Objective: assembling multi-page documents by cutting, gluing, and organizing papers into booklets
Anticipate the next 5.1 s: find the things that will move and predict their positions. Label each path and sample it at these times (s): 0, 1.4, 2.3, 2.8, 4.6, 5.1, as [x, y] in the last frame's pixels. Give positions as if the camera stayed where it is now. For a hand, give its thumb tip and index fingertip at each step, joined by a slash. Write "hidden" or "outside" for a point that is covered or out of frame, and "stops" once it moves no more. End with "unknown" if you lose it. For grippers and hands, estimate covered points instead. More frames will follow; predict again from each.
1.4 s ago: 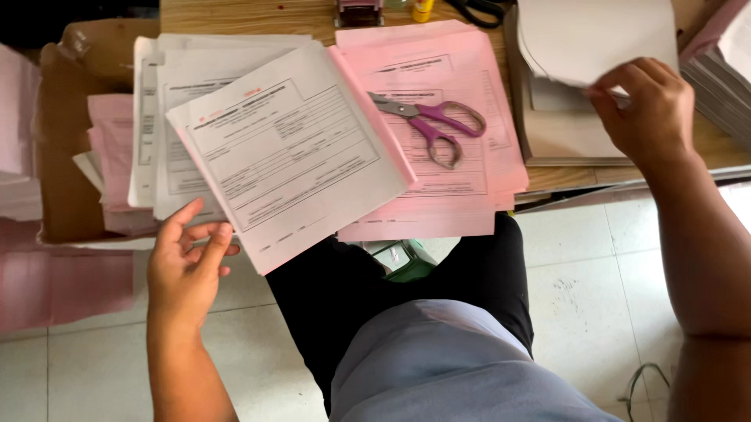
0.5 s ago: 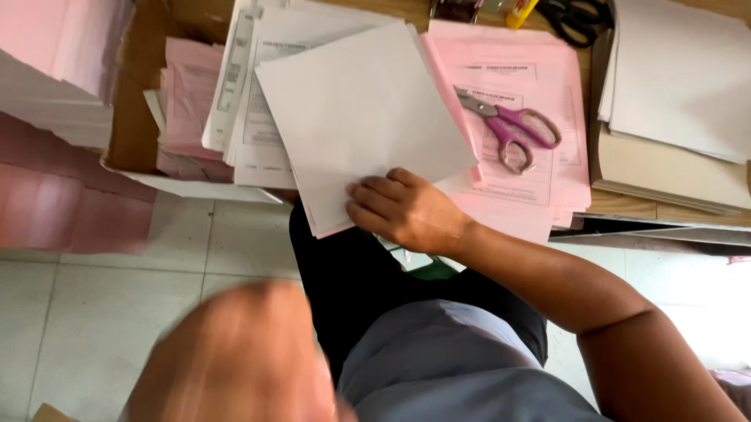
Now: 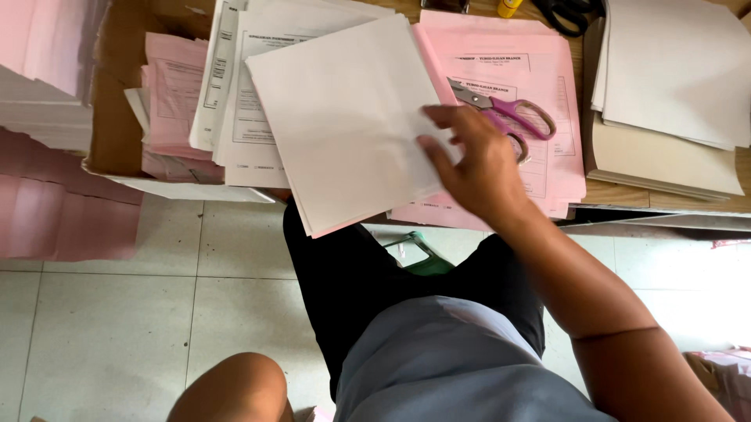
bundle of white printed forms: hidden [334, 92] [321, 25] [329, 35] hidden hidden
bundle of pink forms: hidden [378, 153] [378, 153] [378, 153] [378, 153] [366, 121]
left hand: [377, 204]/[361, 196] [366, 112]/[369, 99] [259, 40]/[242, 25] [271, 44]/[256, 32] [232, 46]/[225, 37] [405, 216]/[411, 150]
right hand: [420, 138]/[427, 110] [413, 128]/[434, 71] [447, 12]/[456, 20] [427, 68]/[424, 39] unknown

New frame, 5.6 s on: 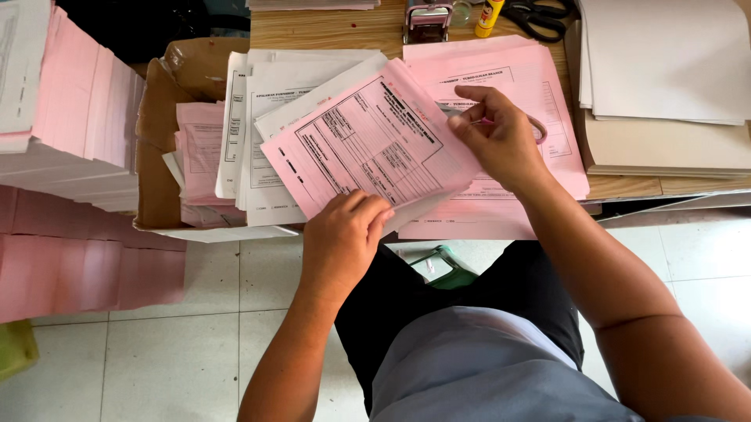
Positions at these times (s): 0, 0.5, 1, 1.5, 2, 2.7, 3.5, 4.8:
bundle of pink forms: [370, 143] [267, 103] [285, 97] [480, 166] [496, 212] [497, 190] [490, 222] [493, 218]
left hand: [389, 215]/[386, 214] [227, 165]/[227, 179] [251, 177]/[262, 173] [532, 259]/[515, 238] [414, 197]/[405, 185] [388, 186]/[376, 216] [391, 200]/[358, 169] [395, 189]/[387, 180]
right hand: [456, 125]/[459, 92] [499, 150]/[514, 117] [501, 182]/[503, 150] [521, 211]/[512, 200] [548, 235]/[522, 209] [566, 209]/[557, 189] [559, 238]/[570, 207] [558, 239]/[556, 220]

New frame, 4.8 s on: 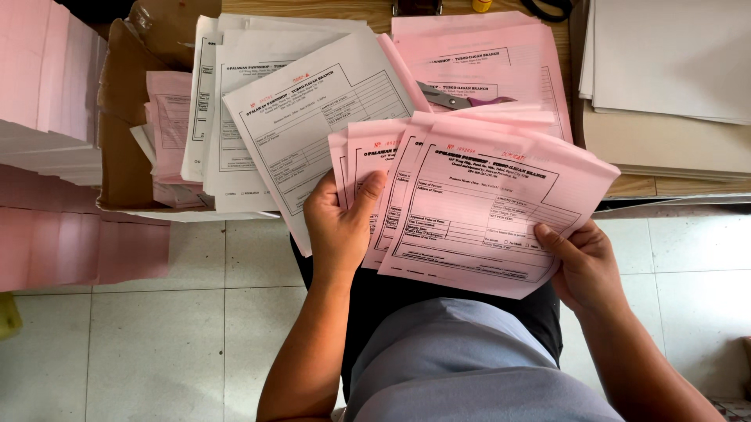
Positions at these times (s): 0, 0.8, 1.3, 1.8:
bundle of pink forms: [481, 205] [484, 201] [527, 188] [555, 171]
single pink form: hidden hidden [380, 171] [363, 160]
left hand: [379, 176]/[372, 165] [389, 179]/[381, 170] [357, 165]/[359, 191] [312, 137]/[320, 145]
right hand: [541, 231]/[540, 211] [544, 233]/[545, 216] [579, 217]/[587, 190] [600, 206]/[610, 182]

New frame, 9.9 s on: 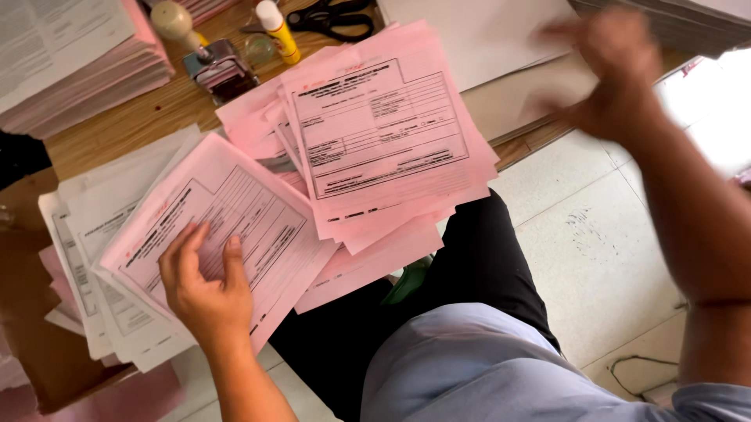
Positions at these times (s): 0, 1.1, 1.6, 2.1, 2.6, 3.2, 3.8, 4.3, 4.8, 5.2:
purple-handled scissors: hidden [330, 166] [330, 166] [330, 166] [330, 166] [330, 166] [358, 142] [363, 135] [309, 324] [305, 332]
single pink form: [223, 240] [217, 246] [215, 261] [209, 277] [200, 285] [200, 285] [200, 285] [225, 264] [100, 263] [181, 262]
left hand: [231, 236]/[206, 226] [232, 243]/[205, 230] [272, 262]/[231, 242] [279, 336]/[239, 325] [258, 353]/[233, 354] [216, 361]/[215, 353] [138, 312]/[116, 293] [138, 247]/[122, 230] [127, 329]/[112, 299] [212, 333]/[177, 292]

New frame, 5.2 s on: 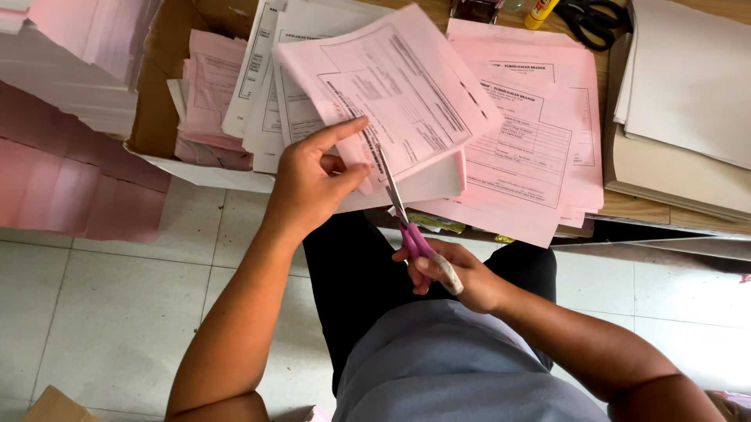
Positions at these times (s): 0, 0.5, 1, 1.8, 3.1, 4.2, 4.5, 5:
purple-handled scissors: [408, 229] [405, 229] [404, 230] [415, 238] [452, 270] [517, 158] [548, 151] [542, 118]
single pink form: [393, 96] [392, 102] [395, 103] [403, 115] [449, 201] [357, 105] stops
small pink paper slip: hidden hidden hidden hidden hidden [333, 173] [441, 194] [452, 190]
left hand: [360, 170]/[362, 118] [366, 177]/[368, 122] [367, 176]/[370, 122] [368, 187]/[373, 124] [365, 257]/[411, 221] [339, 177]/[317, 121] [452, 187]/[431, 154] [441, 206]/[439, 197]
right hand: [418, 261]/[400, 261] [415, 263]/[402, 266] [408, 264]/[400, 267] [432, 270]/[412, 280] [476, 300]/[455, 303] [472, 244]/[464, 204] [444, 198]/[474, 171] [456, 186]/[478, 157]

